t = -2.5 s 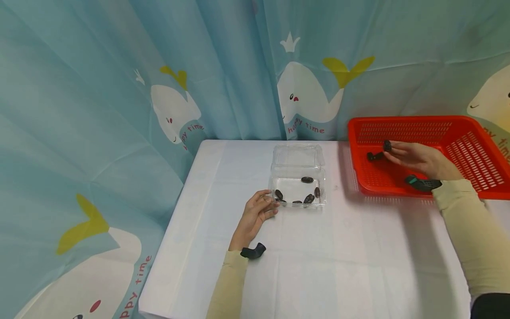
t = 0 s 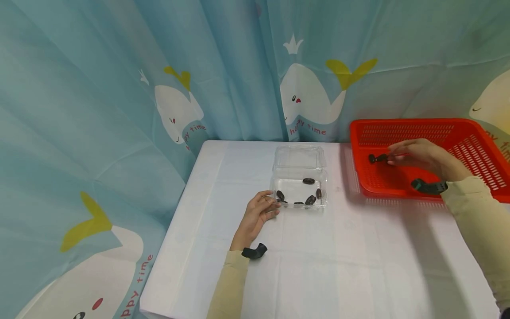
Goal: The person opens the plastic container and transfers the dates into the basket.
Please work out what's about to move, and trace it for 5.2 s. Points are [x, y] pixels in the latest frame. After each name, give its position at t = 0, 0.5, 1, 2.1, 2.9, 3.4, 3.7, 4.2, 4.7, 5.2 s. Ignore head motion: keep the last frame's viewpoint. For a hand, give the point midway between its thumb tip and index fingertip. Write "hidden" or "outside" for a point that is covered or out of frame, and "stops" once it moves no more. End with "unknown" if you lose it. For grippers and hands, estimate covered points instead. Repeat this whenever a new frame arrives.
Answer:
dark brown date: [299, 204] [299, 204] [299, 204] [299, 204] [299, 204] [299, 204] [298, 205] [300, 205] [301, 198] [315, 188]
right hand: [392, 150] [379, 146] [359, 147] [312, 176] [296, 195] [294, 200] [295, 204] [296, 206] [298, 198] [313, 189]

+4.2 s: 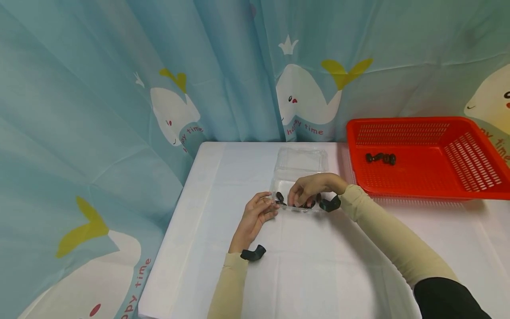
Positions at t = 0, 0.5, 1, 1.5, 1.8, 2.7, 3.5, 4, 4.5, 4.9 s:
dark brown date: [298, 206] [299, 199] [312, 188] [335, 175] [350, 166] [387, 155] [405, 157] [403, 160] [402, 164] [400, 165]
right hand: [294, 207] [296, 198] [311, 189] [334, 174] [348, 165] [394, 153] [411, 152] unknown

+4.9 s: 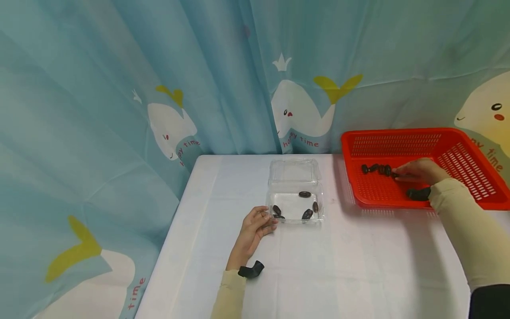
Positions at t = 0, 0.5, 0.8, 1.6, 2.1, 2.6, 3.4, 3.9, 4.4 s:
right hand: [401, 168] [402, 166] [398, 164] [354, 167] [318, 183] [289, 200] [275, 207] [275, 209] [277, 201]

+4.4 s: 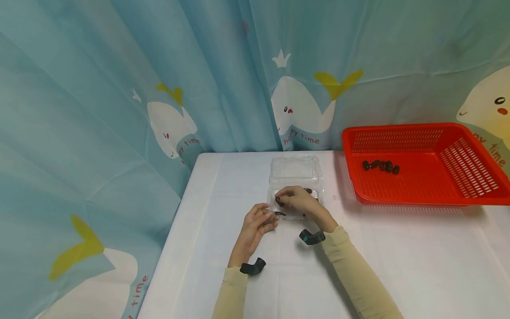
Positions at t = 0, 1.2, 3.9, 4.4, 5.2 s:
dark brown date: [280, 201] [297, 186] hidden hidden [404, 171]
right hand: [278, 199] [299, 183] unknown

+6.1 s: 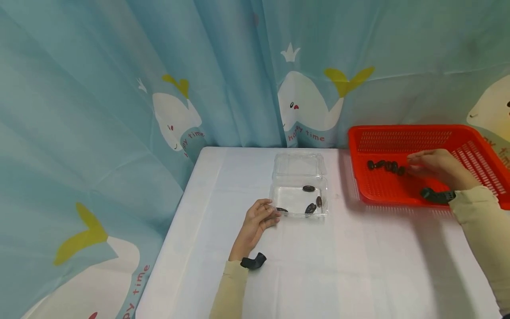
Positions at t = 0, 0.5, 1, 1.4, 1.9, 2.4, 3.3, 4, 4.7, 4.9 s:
right hand: [412, 158] [386, 148] [357, 150] [331, 163] [303, 180] [287, 195] [281, 209] [280, 210] [282, 206] [284, 203]

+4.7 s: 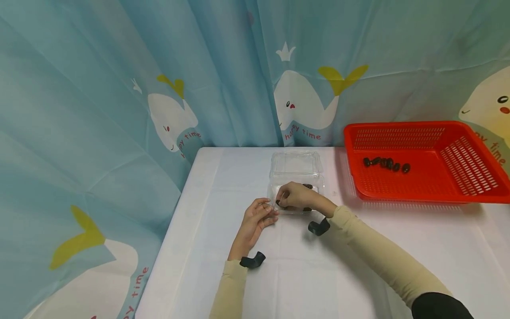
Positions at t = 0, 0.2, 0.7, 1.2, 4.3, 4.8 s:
dark brown date: [281, 204] [284, 201] [293, 193] [308, 179] hidden [417, 170]
right hand: [279, 204] [281, 202] [291, 193] [308, 178] unknown

